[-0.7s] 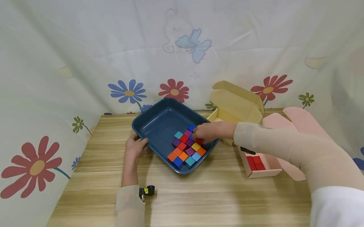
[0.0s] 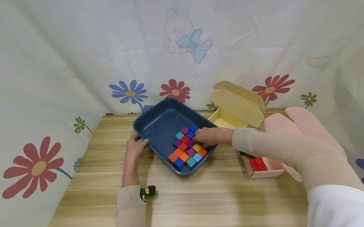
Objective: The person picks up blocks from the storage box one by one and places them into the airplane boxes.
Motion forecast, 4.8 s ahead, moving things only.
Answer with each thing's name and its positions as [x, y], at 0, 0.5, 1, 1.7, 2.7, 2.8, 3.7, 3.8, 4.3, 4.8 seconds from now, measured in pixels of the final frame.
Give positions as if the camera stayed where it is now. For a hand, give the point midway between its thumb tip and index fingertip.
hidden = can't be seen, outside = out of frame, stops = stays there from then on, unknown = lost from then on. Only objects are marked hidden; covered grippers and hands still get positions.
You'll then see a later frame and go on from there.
red cube block: [199, 141] [198, 140] [206, 133] [221, 133] [256, 145] [259, 146] [268, 156] [267, 159] [272, 167] [272, 167]
right hand: [195, 145] [194, 142] [201, 134] [216, 135] [248, 149] [252, 150] [261, 158] [262, 160] [263, 162] unknown

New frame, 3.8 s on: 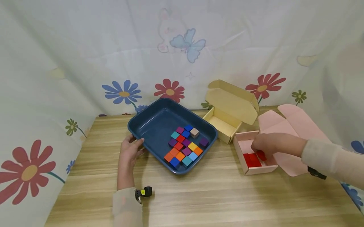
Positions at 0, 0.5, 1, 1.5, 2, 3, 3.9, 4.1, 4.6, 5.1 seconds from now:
red cube block: [261, 155] [266, 163] stops
red cube block: [180, 139] [180, 139] [180, 139] [180, 139] [180, 139] hidden [184, 135] [189, 133] [206, 129] [212, 127]

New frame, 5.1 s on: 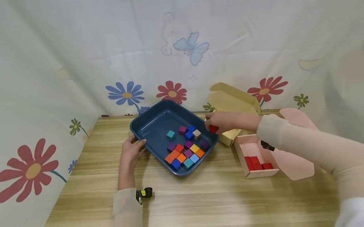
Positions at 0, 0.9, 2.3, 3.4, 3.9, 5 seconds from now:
red cube block: [213, 129] [231, 134] [258, 159] [263, 161] stops
right hand: [208, 132] [225, 137] [253, 158] [237, 148] [203, 142] [177, 157]

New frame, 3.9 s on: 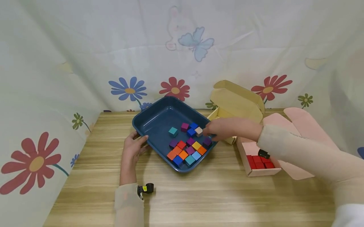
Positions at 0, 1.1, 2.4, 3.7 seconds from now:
magenta-purple cube block: [190, 150] hidden [198, 137] [228, 134]
right hand: [205, 140] [179, 153] [194, 140] [223, 134]

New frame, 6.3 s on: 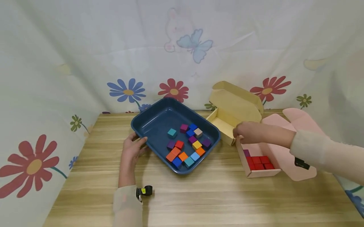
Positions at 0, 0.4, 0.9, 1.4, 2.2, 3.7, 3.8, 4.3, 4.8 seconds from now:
dark purple cube block: [171, 145] [171, 145] [171, 145] [171, 145] [166, 147] [180, 131] [182, 130] [195, 132] [217, 131]

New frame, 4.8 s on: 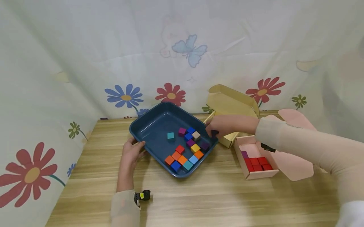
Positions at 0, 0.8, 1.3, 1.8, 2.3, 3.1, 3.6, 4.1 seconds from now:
dark purple cube block: [214, 133] [253, 145] [250, 151] [250, 152] [251, 154] stops
right hand: [210, 136] [247, 148] [243, 151] [243, 153] [228, 140] [199, 143] [198, 148] [199, 143]

